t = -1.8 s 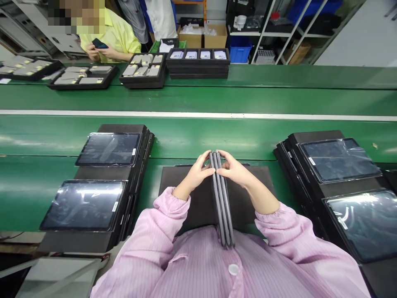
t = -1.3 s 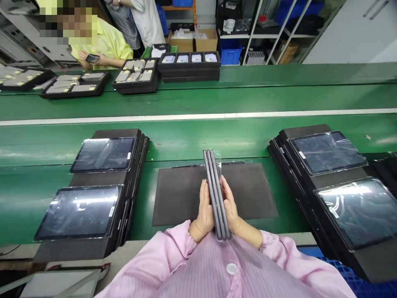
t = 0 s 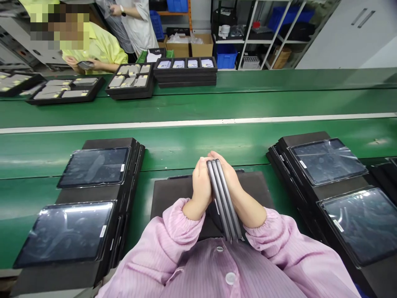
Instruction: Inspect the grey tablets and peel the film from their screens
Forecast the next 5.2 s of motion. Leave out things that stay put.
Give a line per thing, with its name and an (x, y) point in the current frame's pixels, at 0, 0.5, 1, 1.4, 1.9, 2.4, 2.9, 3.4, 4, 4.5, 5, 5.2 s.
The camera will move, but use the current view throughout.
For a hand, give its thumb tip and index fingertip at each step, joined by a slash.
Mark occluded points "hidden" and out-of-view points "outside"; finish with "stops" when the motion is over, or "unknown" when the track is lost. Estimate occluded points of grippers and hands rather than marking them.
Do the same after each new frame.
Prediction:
grey tablet: (229, 199) (228, 206) (254, 290) hidden hidden hidden outside hidden hidden hidden hidden outside
grey tablet: (224, 200) (223, 202) (222, 218) (249, 262) outside outside (228, 277) (247, 283) hidden hidden hidden hidden
grey tablet: (219, 201) (218, 203) (215, 215) (234, 252) (231, 286) (228, 295) (219, 271) (232, 271) hidden hidden hidden hidden
left hand: (203, 155)/(214, 161) (201, 157)/(213, 162) (204, 193)/(198, 166) (216, 217)/(211, 160) (212, 238)/(209, 181) (199, 218)/(202, 181) (201, 193)/(210, 182) (215, 220)/(228, 204) (205, 270)/(206, 237) (201, 281)/(199, 244) outside/(198, 254) (189, 280)/(193, 247)
right hand: (214, 159)/(209, 152) (216, 159)/(211, 153) (223, 188)/(217, 161) (244, 199)/(227, 167) (239, 218)/(224, 185) (233, 210)/(213, 186) (231, 221)/(224, 191) (297, 220)/(248, 222) (263, 204)/(267, 208) outside (235, 273)/(246, 285) (249, 224)/(249, 206)

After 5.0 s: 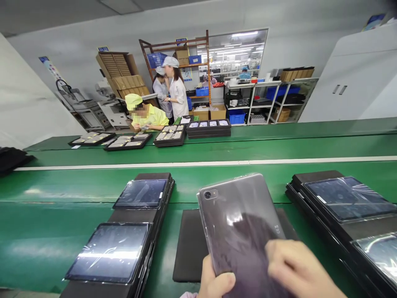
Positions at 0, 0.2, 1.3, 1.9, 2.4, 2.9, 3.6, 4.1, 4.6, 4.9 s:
grey tablet: (243, 236) (248, 241) (273, 227) stops
grey tablet: hidden hidden (220, 234) (246, 226) (235, 235) (248, 242) (234, 236) (237, 229) stops
grey tablet: hidden hidden hidden hidden hidden (185, 238) (169, 240) (212, 221) (235, 222) (222, 216)
left hand: (233, 277)/(231, 252) (227, 268)/(226, 253) (211, 252)/(209, 242) (232, 262)/(232, 245) (227, 260)/(229, 252) (185, 242)/(184, 241) (163, 265)/(161, 256) (209, 254)/(210, 248) (218, 263)/(219, 255) (226, 248)/(225, 226)
right hand: (263, 264)/(276, 282) (274, 237)/(273, 224) (256, 220)/(252, 224) (222, 291)/outside (260, 253)/(271, 259) (255, 219)/(249, 208) (214, 231)/(211, 224) (222, 233)/(227, 248) (220, 292)/(212, 281) (232, 243)/(237, 207)

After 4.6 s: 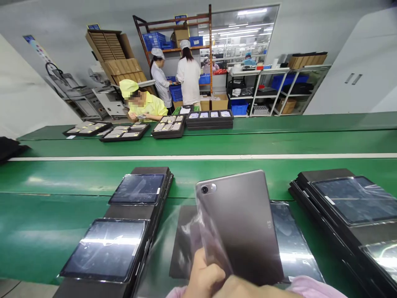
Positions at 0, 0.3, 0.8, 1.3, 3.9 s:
grey tablet: (294, 242) (294, 242) (294, 242) (280, 237) hidden
grey tablet: (239, 230) (223, 219) (211, 238) (192, 237) (213, 239)
clear screen film with label: hidden hidden (211, 238) (192, 237) (209, 241)
left hand: (219, 273)/(220, 264) (227, 256)/(226, 230) (192, 223)/(193, 220) (174, 228)/(175, 225) (193, 218)/(196, 217)
right hand: outside (235, 253)/(240, 211) (228, 225)/(223, 214) (277, 213)/(289, 213) (337, 269)/(333, 256)

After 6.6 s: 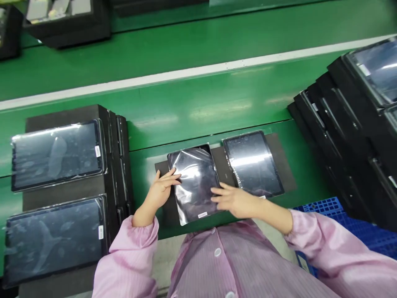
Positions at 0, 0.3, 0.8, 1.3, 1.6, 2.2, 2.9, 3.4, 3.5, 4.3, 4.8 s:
grey tablet: (252, 166) (252, 166) (252, 162) (264, 158) (264, 158) (264, 158) (261, 169) (199, 192) (195, 193) (254, 238) (263, 254)
grey tablet: (195, 183) (195, 183) (195, 183) (195, 183) (195, 183) (195, 183) (195, 183) (172, 186) (171, 187) (243, 210) (247, 219)
clear screen film with label: (195, 185) (194, 182) (190, 179) (190, 179) (190, 179) (190, 179) (190, 179) hidden hidden hidden hidden
clear screen film with label: (252, 166) (252, 166) (250, 163) (237, 154) (230, 149) (234, 196) (254, 168) (199, 187) (196, 188) hidden hidden
left hand: (169, 182)/(180, 187) (214, 159)/(209, 148) (250, 205)/(246, 195) unknown
right hand: (226, 206)/(219, 213) (235, 204)/(225, 206) (266, 130)/(260, 123) (301, 149)/(293, 147) (287, 149)/(276, 154) (265, 205)/(266, 210) (263, 154)/(262, 159) (207, 174)/(217, 180) (204, 175)/(215, 180) (266, 225)/(267, 204) (275, 232)/(271, 208)

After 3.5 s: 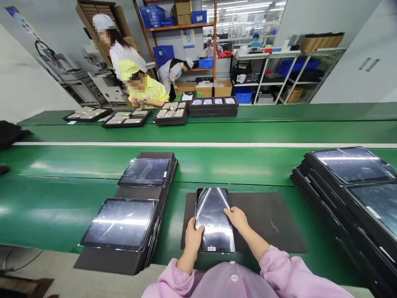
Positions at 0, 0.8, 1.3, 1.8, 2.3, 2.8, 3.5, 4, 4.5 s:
grey tablet: (215, 219) (248, 223) (249, 221) (249, 222) (247, 214) (243, 214) (240, 209) stops
grey tablet: (197, 211) (245, 219) (247, 220) (244, 223) (252, 215) (245, 218) (243, 215) stops
left hand: (198, 226)/(196, 217) (233, 230)/(229, 219) (233, 234)/(233, 218) (230, 238)/(232, 219) (234, 186)/(229, 181) (237, 182)/(235, 176) (235, 182)/(234, 176) (236, 187)/(234, 176) (238, 189)/(234, 175)
right hand: (223, 208)/(231, 214) (259, 229)/(260, 217) (262, 231)/(262, 218) (263, 232)/(258, 217) (245, 214)/(246, 203) (239, 182)/(236, 177) (235, 182)/(235, 177) (237, 188)/(235, 177) (238, 191)/(234, 174)

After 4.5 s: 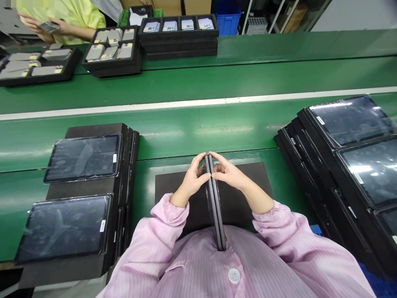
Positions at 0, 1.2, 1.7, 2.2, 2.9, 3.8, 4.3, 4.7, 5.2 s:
grey tablet: (213, 202) (215, 191) (224, 190) (233, 188) (227, 184) (222, 185) (218, 190) (218, 208) (234, 266)
grey tablet: (218, 202) (221, 191) (230, 186) (239, 181) (231, 173) (224, 175) (220, 178) (226, 181) (240, 219)
clear screen film with label: hidden hidden hidden (230, 193) (226, 188) (221, 192) (219, 197) (217, 210) (233, 269)
left hand: (211, 173)/(206, 152) (201, 146)/(214, 144) unknown
right hand: (211, 175)/(207, 152) (211, 154)/(210, 145) unknown

